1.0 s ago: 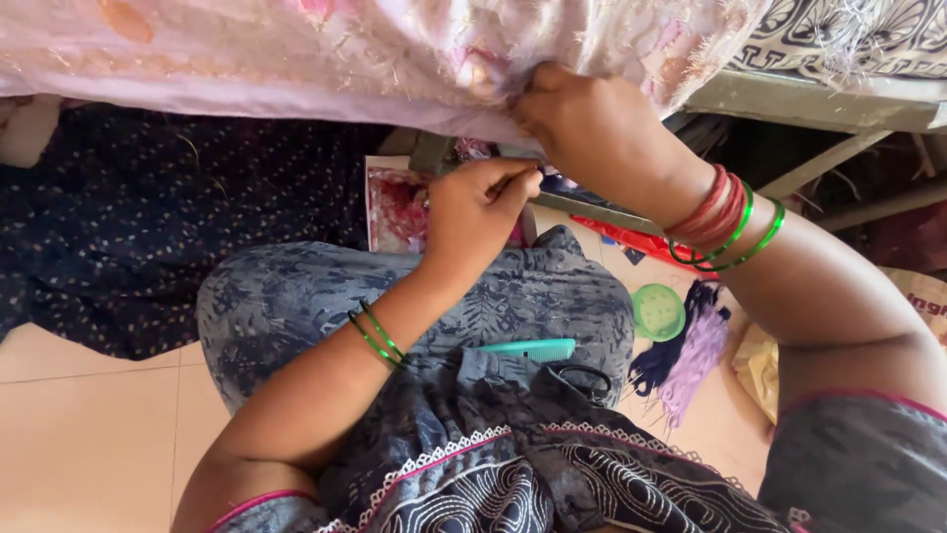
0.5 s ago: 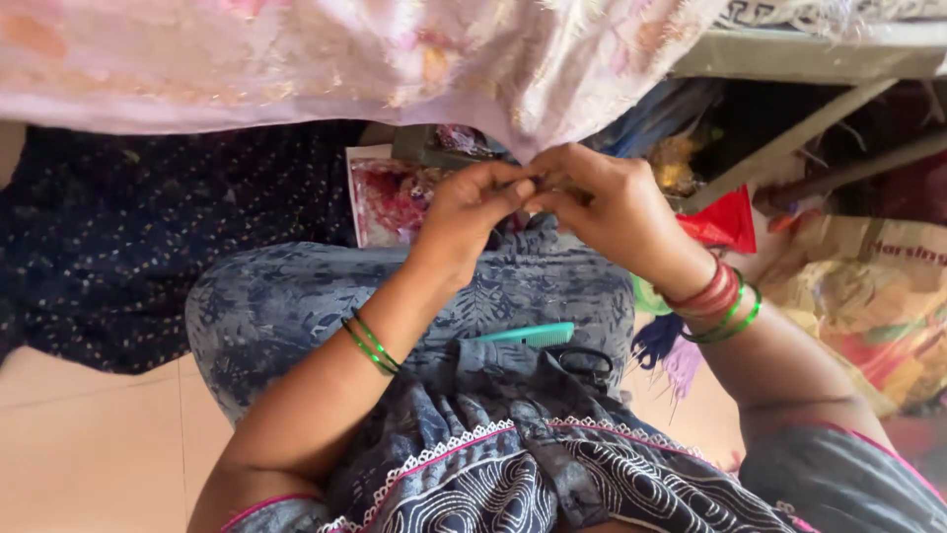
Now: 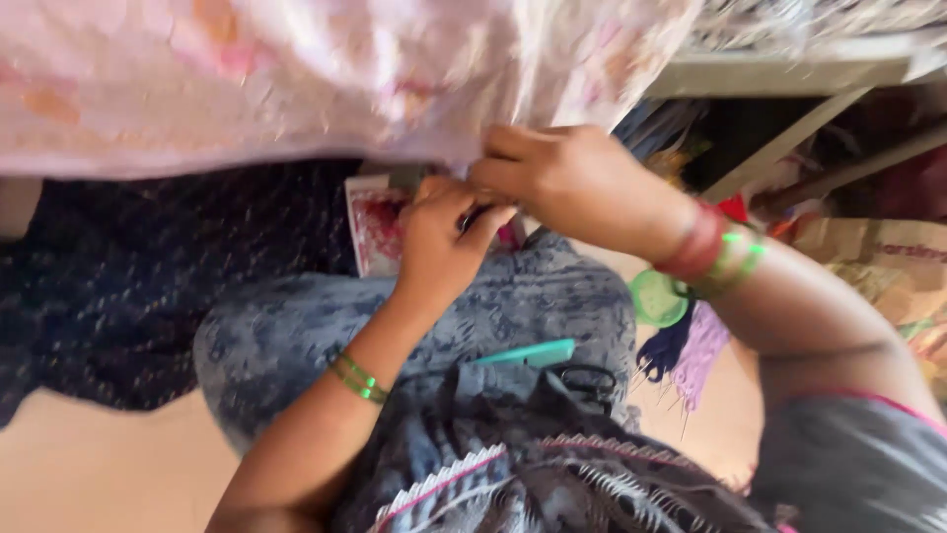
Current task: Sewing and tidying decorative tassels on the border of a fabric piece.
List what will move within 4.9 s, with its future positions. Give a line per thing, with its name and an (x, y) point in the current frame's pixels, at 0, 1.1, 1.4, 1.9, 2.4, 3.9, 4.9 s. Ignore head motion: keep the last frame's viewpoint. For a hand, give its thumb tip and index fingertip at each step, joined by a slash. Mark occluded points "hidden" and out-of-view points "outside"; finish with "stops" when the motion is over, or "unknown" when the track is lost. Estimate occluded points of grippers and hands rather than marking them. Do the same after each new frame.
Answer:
pink embroidered fabric: (363, 74) (335, 51) (326, 46) (348, 62) (353, 85) (331, 81) (331, 75)
navy thread tassel: (471, 216) (471, 204) (466, 204) (506, 213) (507, 232) (496, 219) (493, 238)
right hand: (510, 192)/(489, 186) (499, 179)/(482, 171) (504, 186)/(499, 172) (521, 201)/(516, 202) (519, 205)/(517, 205) (517, 204)/(517, 203) (505, 214)/(497, 195)

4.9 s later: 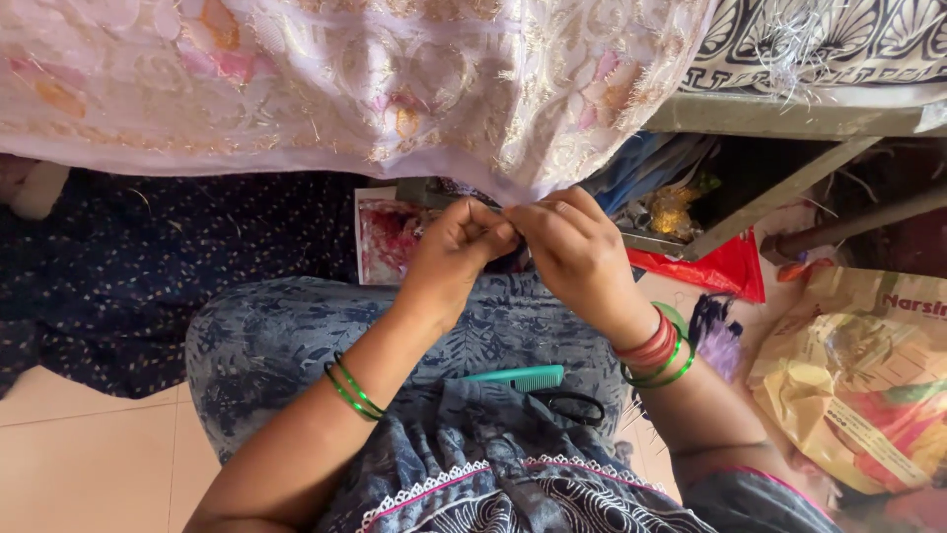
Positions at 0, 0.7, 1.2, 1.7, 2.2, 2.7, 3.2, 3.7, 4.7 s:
pink embroidered fabric: (367, 81) (381, 102) stops
navy thread tassel: (509, 252) (531, 233) (528, 221) (513, 241) (514, 232) (529, 229) (498, 246) (534, 234) (530, 227)
left hand: (509, 230)/(505, 227) (519, 250)/(517, 246) (530, 238)/(546, 219) (505, 230)/(510, 214) (506, 198)/(491, 203) (533, 219)/(536, 213) (506, 212)/(503, 215) (531, 229)/(523, 225) (516, 222)/(508, 221)
right hand: (523, 229)/(517, 209) (553, 198)/(549, 196) (548, 239)/(545, 233) (556, 226)/(553, 217) (566, 230)/(540, 222) (560, 221)/(555, 211) (527, 216)/(517, 199) (556, 230)/(552, 218) (557, 238)/(563, 236)

